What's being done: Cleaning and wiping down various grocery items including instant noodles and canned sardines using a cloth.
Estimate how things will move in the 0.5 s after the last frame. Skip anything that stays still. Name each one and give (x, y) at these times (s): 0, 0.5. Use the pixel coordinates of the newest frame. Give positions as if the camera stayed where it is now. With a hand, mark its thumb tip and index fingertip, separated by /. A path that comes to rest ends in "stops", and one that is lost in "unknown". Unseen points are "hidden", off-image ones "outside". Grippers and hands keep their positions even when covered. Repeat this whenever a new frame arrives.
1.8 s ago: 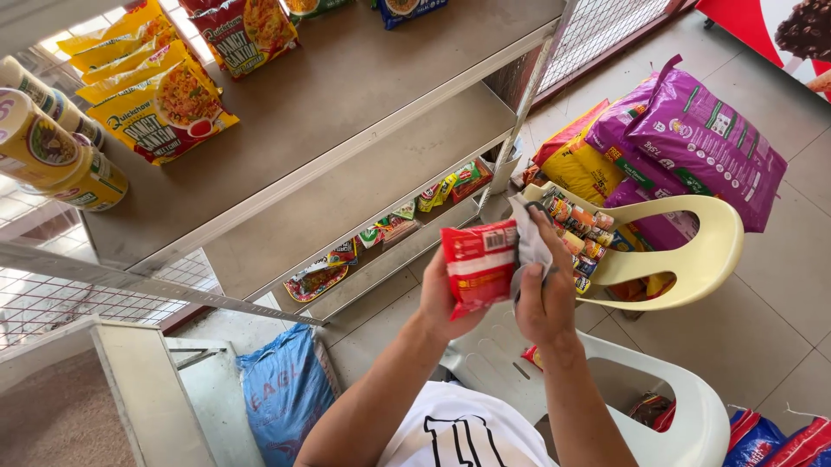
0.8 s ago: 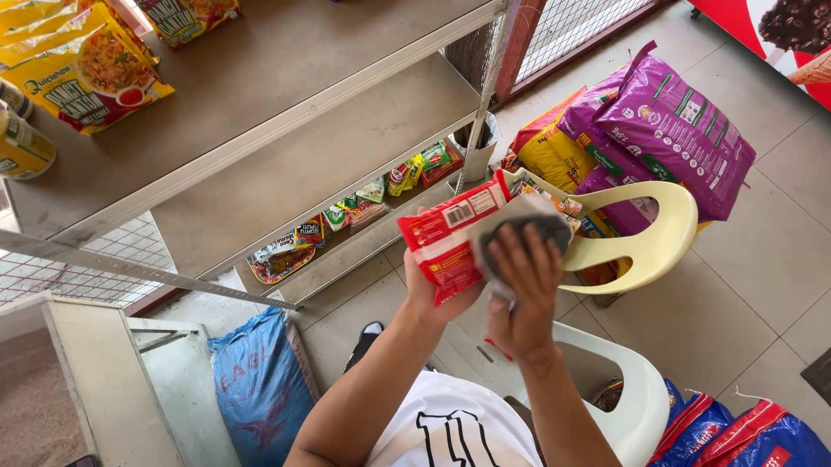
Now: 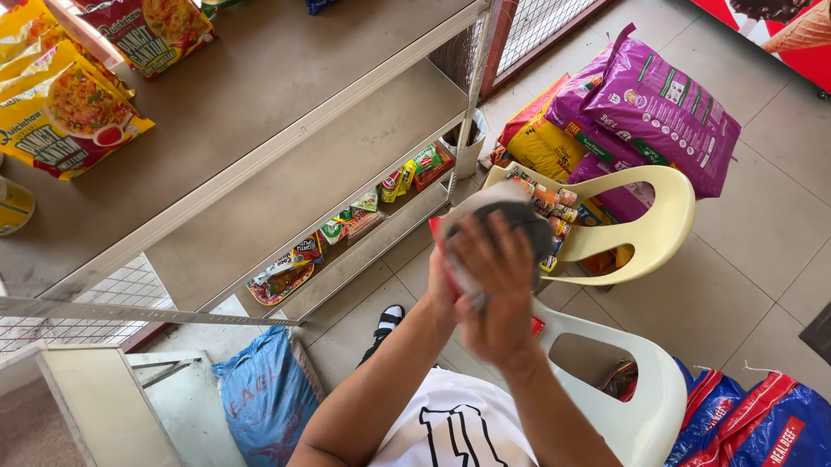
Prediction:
gray and white cleaning cloth: (499, 233) (504, 211)
right hand: (460, 289)/(453, 237) (478, 245)/(476, 199)

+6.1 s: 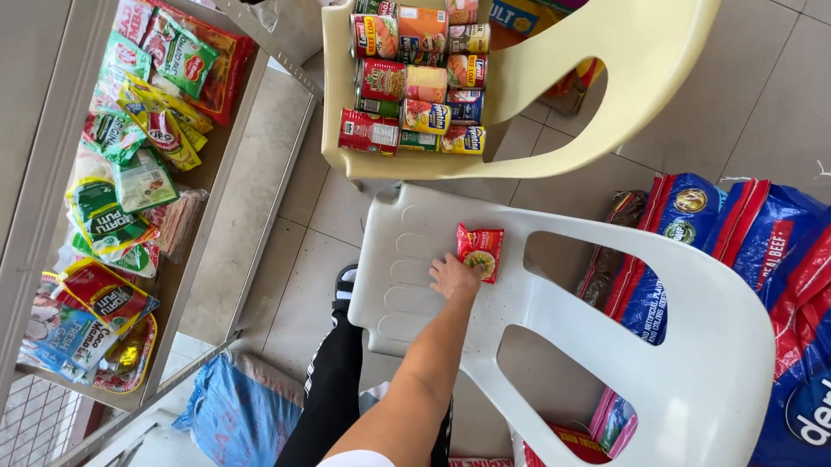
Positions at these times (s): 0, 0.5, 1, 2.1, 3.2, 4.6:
red instant noodle packet: (479, 252) (436, 266) outside hidden hidden hidden
left hand: (483, 271)/(455, 261) (438, 278)/(430, 261) outside unknown

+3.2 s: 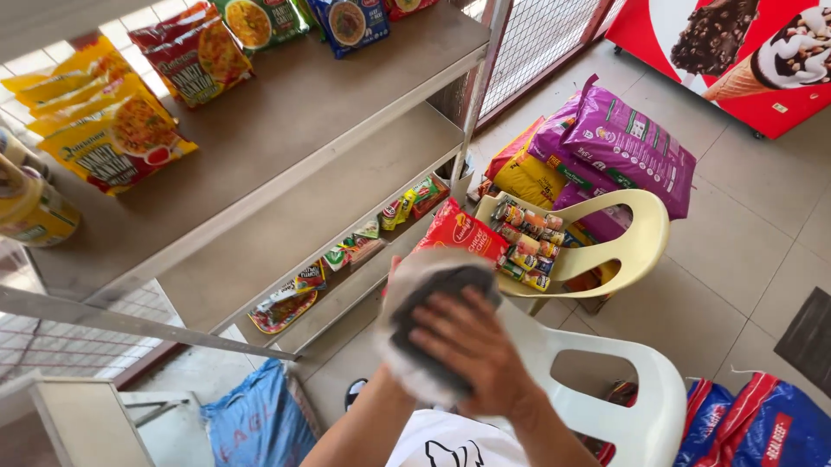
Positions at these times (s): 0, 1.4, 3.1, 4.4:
red instant noodle packet: (458, 241) (479, 234) (242, 144) (301, 133)
gray and white cleaning cloth: (436, 322) (486, 320) (293, 253) (304, 236)
left hand: (405, 259)/(453, 243) (411, 275)/(486, 255) (248, 179)/(306, 141) (296, 166)/(351, 155)
right hand: (437, 378)/(416, 326) (498, 370)/(465, 337) unknown

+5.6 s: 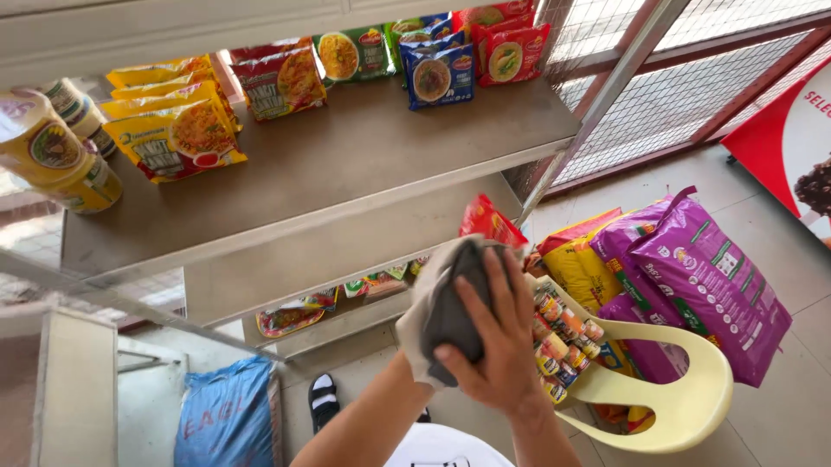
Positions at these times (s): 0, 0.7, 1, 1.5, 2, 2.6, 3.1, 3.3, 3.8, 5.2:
red instant noodle packet: (491, 226) (471, 291) (494, 231) (525, 233) (488, 331) (491, 332) (495, 333) (518, 242) (511, 242) (542, 245)
gray and white cleaning cloth: (454, 306) (512, 274) (470, 307) (484, 295) (529, 275) (510, 285) (533, 281) (481, 312) (486, 314) (501, 307)
left hand: (452, 277)/(484, 247) (462, 255)/(511, 253) (467, 275)/(491, 255) (468, 283)/(500, 266) (481, 294)/(519, 292) (485, 287)/(520, 276) (501, 289)/(532, 276) (474, 273)/(506, 271) (479, 257)/(518, 268) (494, 290)/(521, 286)
right hand: (449, 335)/(473, 268) (522, 277)/(536, 234) (470, 320)/(492, 259) (478, 316)/(507, 254) (538, 278)/(550, 241) (507, 299)/(534, 245) (536, 295)/(555, 248) (482, 327)/(506, 270) (488, 325)/(513, 268) (512, 312)/(538, 263)

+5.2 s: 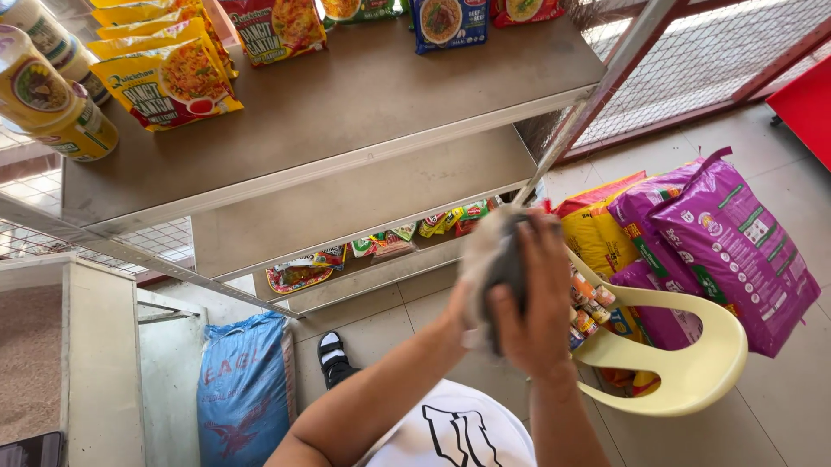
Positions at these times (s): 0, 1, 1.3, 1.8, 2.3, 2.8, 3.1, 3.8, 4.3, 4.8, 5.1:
red instant noodle packet: (545, 208) (508, 258) (495, 274) (485, 274) (482, 268) (487, 252) (540, 214) (536, 235) (555, 218) (507, 287) (547, 269)
gray and white cleaning cloth: (496, 272) (500, 267) (536, 261) (530, 262) (524, 267) (517, 268) (483, 276) (507, 293) (509, 277) (541, 259) (511, 333)
left hand: (495, 256)/(523, 251) (486, 249)/(529, 240) (478, 228)/(542, 229) (477, 229)/(535, 234) (482, 233)/(535, 239) (470, 225)/(523, 230) (489, 242)/(520, 223) (503, 233)/(548, 245) (499, 265)/(531, 263) (507, 253)/(535, 242) (529, 254)/(550, 224)
right hand: (507, 278)/(535, 226) (501, 273)/(531, 213) (539, 247)/(560, 205) (537, 255)/(556, 211) (525, 266)/(549, 220) (513, 273)/(549, 225) (473, 290)/(511, 226) (505, 305)/(546, 238) (499, 295)/(540, 225) (537, 262)/(581, 203) (577, 267)/(572, 225)

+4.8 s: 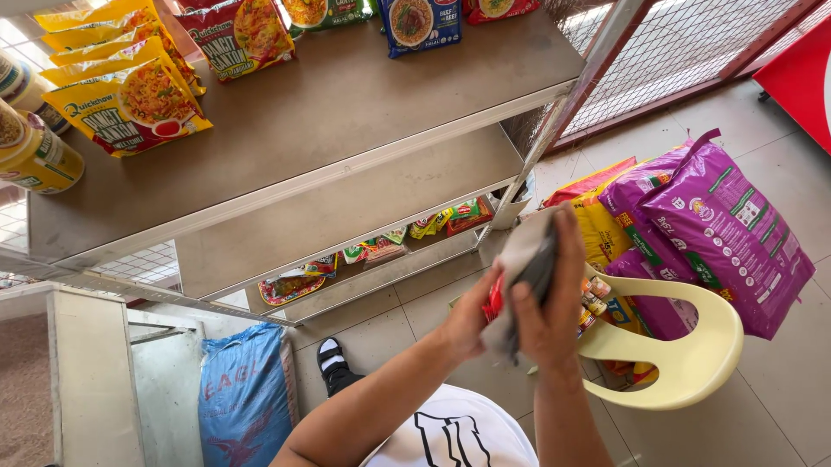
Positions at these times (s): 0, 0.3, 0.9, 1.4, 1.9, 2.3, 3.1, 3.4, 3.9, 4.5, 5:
red instant noodle packet: (495, 300) (533, 283) (551, 296) (515, 277) (488, 259) (467, 229) (464, 196) (452, 248) (492, 208) (470, 233) (478, 214)
gray and white cleaning cloth: (523, 279) (499, 350) (576, 303) (534, 301) (542, 272) (515, 242) (452, 256) (480, 254) (483, 275) (499, 278) (472, 276)
left hand: (492, 266)/(522, 250) (512, 272)/(534, 236) (550, 303)/(564, 249) (515, 279)/(504, 220) (468, 260)/(478, 242) (411, 228)/(458, 215) (397, 236)/(474, 229) (396, 235)/(481, 226) (408, 225)/(492, 230) (427, 229)/(489, 236) (423, 231)/(477, 236)
right hand: (518, 284)/(563, 217) (564, 281)/(559, 233) (586, 282)/(555, 234) (545, 259)/(516, 226) (460, 284)/(514, 210) (518, 233)/(523, 190) (436, 281)/(441, 223) (469, 258)/(479, 210) (458, 300)/(462, 245) (475, 315)/(477, 268) (438, 314)/(451, 259)

